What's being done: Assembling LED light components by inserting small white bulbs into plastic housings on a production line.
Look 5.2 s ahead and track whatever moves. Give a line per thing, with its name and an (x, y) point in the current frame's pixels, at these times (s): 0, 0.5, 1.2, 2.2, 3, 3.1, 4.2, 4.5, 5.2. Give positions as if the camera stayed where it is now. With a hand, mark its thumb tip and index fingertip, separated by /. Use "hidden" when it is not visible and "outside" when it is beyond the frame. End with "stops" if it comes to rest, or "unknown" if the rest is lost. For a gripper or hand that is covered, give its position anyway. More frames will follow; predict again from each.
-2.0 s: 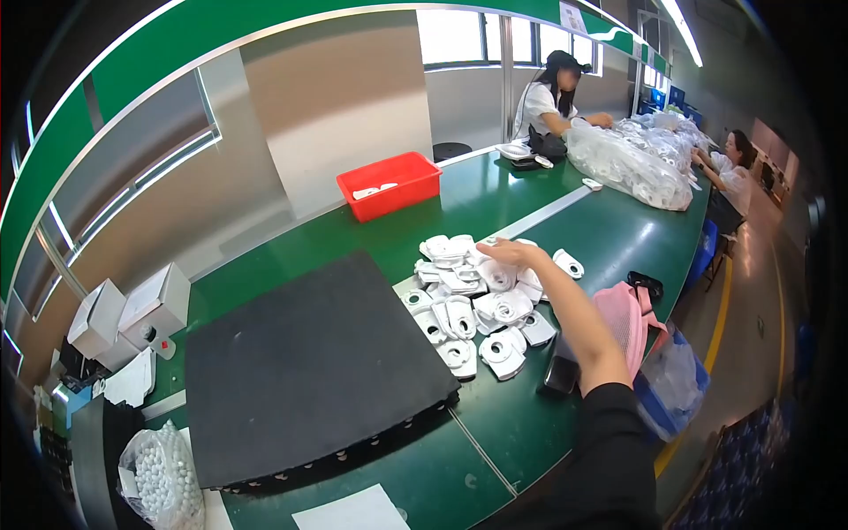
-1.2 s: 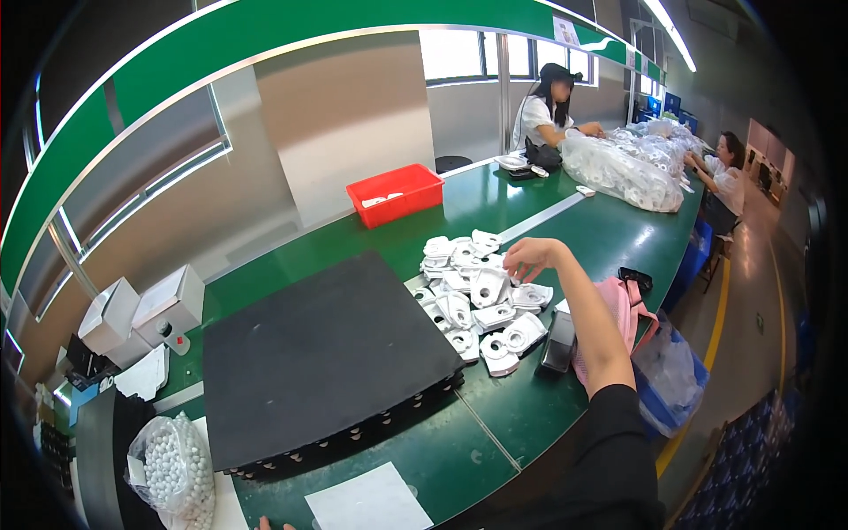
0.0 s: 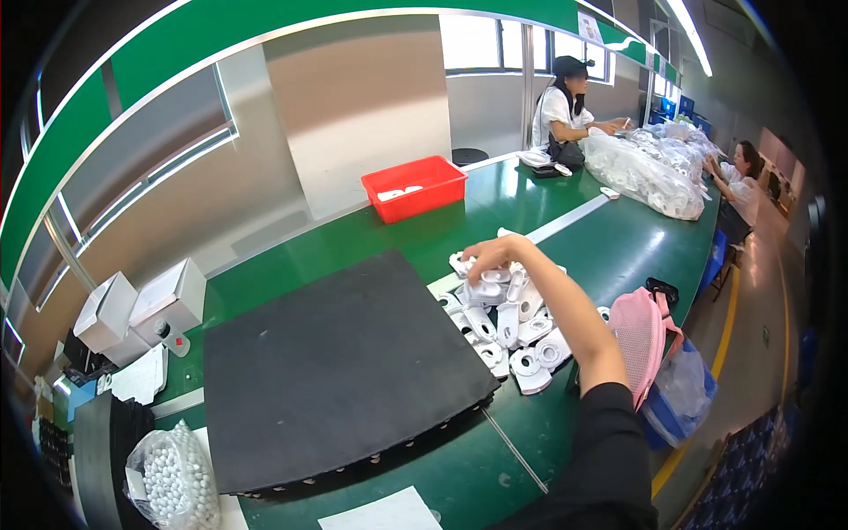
left hand: outside outside outside outside outside outside outside outside outside/(321, 526)
right hand: (477, 286)/(466, 265) (480, 256)/(505, 221) (499, 257)/(486, 232) (502, 240)/(502, 239) (599, 322)/(599, 298) (599, 319)/(599, 295) (482, 463)/(473, 468) outside outside/(440, 527)

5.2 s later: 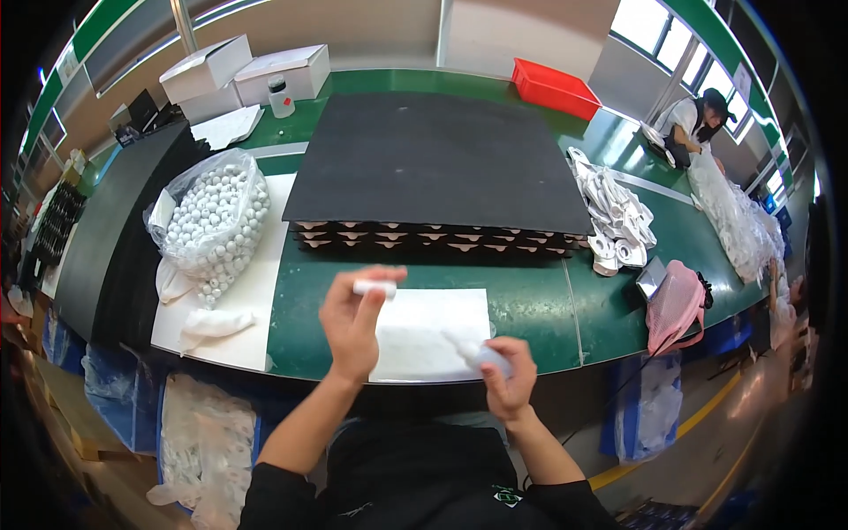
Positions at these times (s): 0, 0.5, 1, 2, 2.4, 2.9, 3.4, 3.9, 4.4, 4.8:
small white glue bottle: (485, 356) (478, 312) (475, 315) (468, 295) (465, 305) (155, 293) (149, 304) stops
small white bottle cap: (375, 288) (412, 269) (415, 266) (425, 277) (429, 284) hidden hidden hidden hidden hidden
handful of small white bulbs: hidden hidden hidden hidden hidden hidden hidden hidden (174, 197) (144, 217)
left hand: (388, 286)/(395, 280) (423, 273)/(420, 258) (426, 273)/(424, 254) (427, 280)/(433, 275) (435, 290)/(447, 279) (146, 274)/(146, 273) (145, 292)/(126, 292) (217, 208)/(199, 202) (184, 188)/(175, 194) (137, 203)/(145, 202)
right hand: (483, 358)/(491, 346) (460, 315)/(477, 306) (457, 316)/(476, 309) (471, 304)/(478, 288) (490, 293)/(467, 297) (523, 292)/(497, 284) (525, 292)/(499, 285) (521, 292)/(497, 290) (560, 283)/(552, 280) (591, 262)/(602, 244)

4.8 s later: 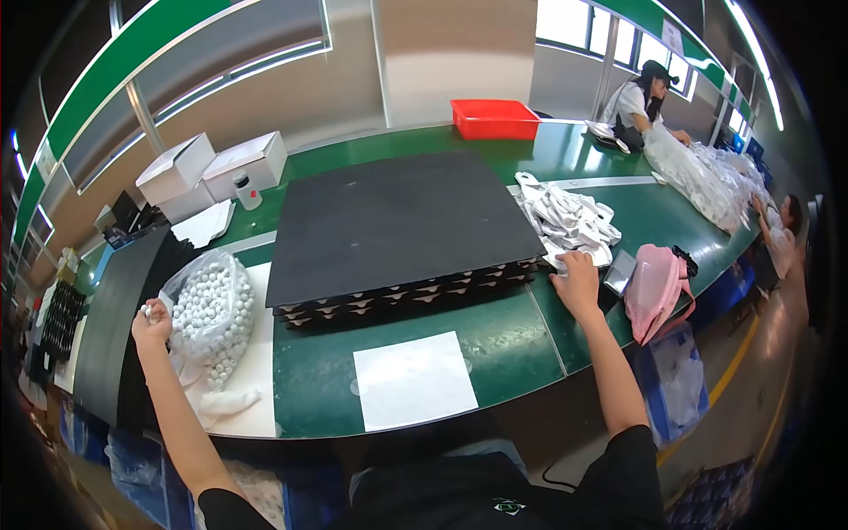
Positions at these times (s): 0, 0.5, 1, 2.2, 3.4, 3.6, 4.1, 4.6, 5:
handful of small white bulbs: (150, 313) (283, 337) (391, 321) (384, 320) (393, 334) (392, 336) (378, 326) stops
white plastic housing: (562, 264) (571, 285) (482, 339) (416, 362) (445, 316) (445, 316) (389, 292) (291, 240) (289, 241)
left hand: (141, 300)/(149, 298) (267, 321)/(284, 332) (404, 315)/(407, 309) (394, 318)/(397, 306) (417, 343)/(413, 327) (421, 346)/(414, 331) (407, 331)/(395, 327) (381, 299)/(397, 314) (373, 300)/(391, 297)
right hand: (560, 278)/(565, 259) (593, 274)/(586, 281) (497, 347)/(499, 341) (436, 364)/(434, 357) (453, 321)/(445, 314) (452, 321)/(445, 314) (407, 298)/(400, 285) (303, 236)/(311, 229) (348, 228)/(349, 223)

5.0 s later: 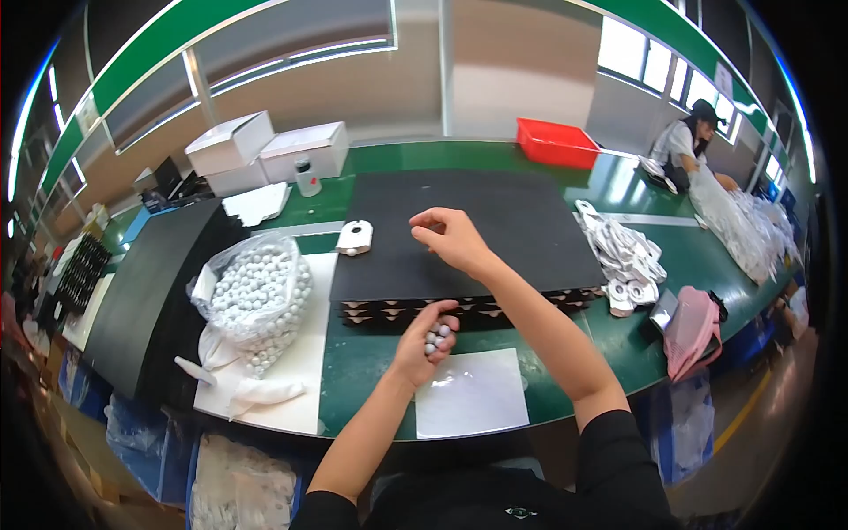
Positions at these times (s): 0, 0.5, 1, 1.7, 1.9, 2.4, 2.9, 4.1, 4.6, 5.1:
handful of small white bulbs: (436, 338) (434, 343) (444, 338) (427, 325) (425, 325) (445, 329) (450, 330) (456, 351) (436, 335) (444, 345)
white plastic housing: hidden hidden hidden (586, 310) (585, 309) (503, 351) (477, 371) (516, 343) (477, 311) (394, 230)
white plastic housing: hidden (616, 295) (611, 339) stops
left hand: (436, 308)/(452, 307) (437, 326)/(448, 322) (446, 320)/(453, 330) (429, 304)/(438, 294) (427, 303)/(437, 293) (448, 316)/(455, 317) (455, 322)/(461, 315) (485, 360)/(488, 346) (462, 339)/(461, 320) (449, 308)/(468, 318)
right hand: (419, 232)/(417, 226) (619, 283)/(619, 277) (603, 368)/(621, 341) (592, 312)/(593, 302) (592, 311)/(592, 303) (522, 357)/(518, 350) (494, 372)/(492, 366) (520, 345)/(513, 338) (488, 317)/(481, 306) (407, 219)/(408, 219)

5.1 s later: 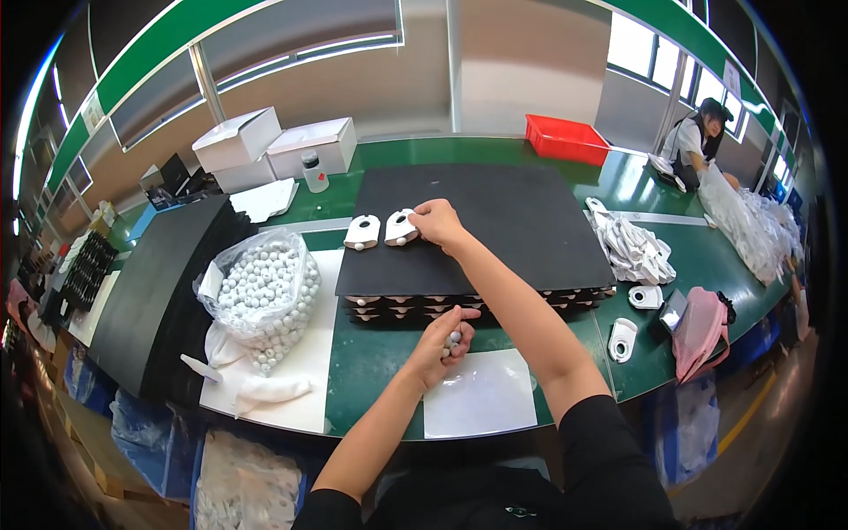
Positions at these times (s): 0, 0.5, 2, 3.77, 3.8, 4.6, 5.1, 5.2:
handful of small white bulbs: (452, 343) (454, 343) (453, 341) hidden hidden (466, 327) (458, 332) (461, 334)
white plastic housing: (623, 339) (623, 339) (602, 340) (585, 349) (582, 350) (485, 369) (484, 371) (506, 359)
left hand: (457, 306)/(476, 316) (467, 316)/(476, 317) (455, 315)/(465, 323) (487, 335)/(485, 333) (486, 335)/(485, 333) (468, 325)/(475, 319) (471, 337)/(473, 321) (475, 341)/(474, 326)
right hand: (415, 216)/(416, 216) (369, 243)/(362, 231) (607, 358)/(605, 341) (599, 352)/(584, 333) (599, 352)/(584, 335) (500, 375)/(499, 368) (498, 376)/(497, 368) (508, 367)/(506, 358)

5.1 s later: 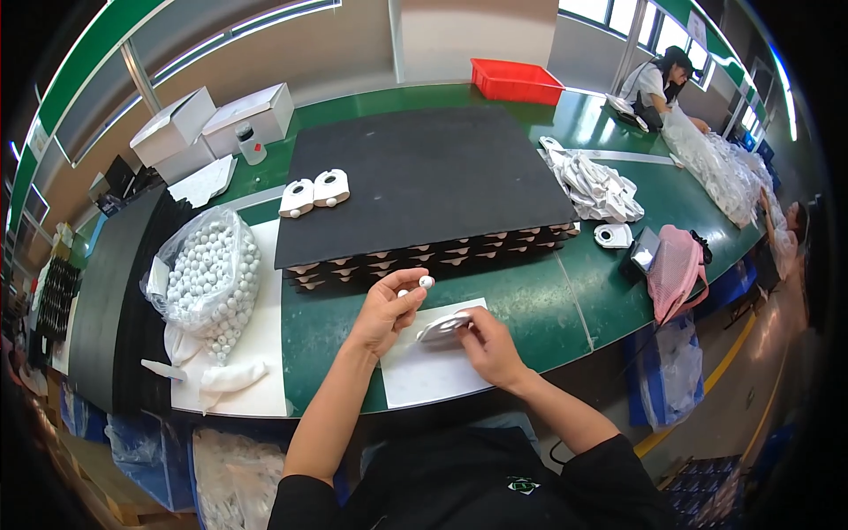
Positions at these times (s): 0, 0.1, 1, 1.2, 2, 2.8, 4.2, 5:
handful of small white bulbs: (412, 289) (415, 291) (417, 309) (415, 309) hidden (394, 312) (420, 280) (420, 278)
white plastic housing: (444, 329) (467, 314) (482, 296) (481, 296) (408, 258) (370, 178) stops
white plastic housing: hidden hidden hidden hidden hidden hidden (493, 304) (442, 332)
left hand: (426, 292)/(427, 275) (432, 297)/(428, 281) (448, 328)/(443, 308) (449, 329)/(442, 309) (424, 302)/(414, 281) (402, 272)/(411, 277) (418, 281)/(426, 274) (418, 280)/(426, 268)
right hand: (462, 332)/(460, 324) (472, 321)/(469, 312) (486, 301)/(477, 293) (485, 301)/(476, 292) (427, 259)/(417, 247) (533, 161)/(529, 151) (516, 310)/(510, 303) (461, 335)/(460, 326)

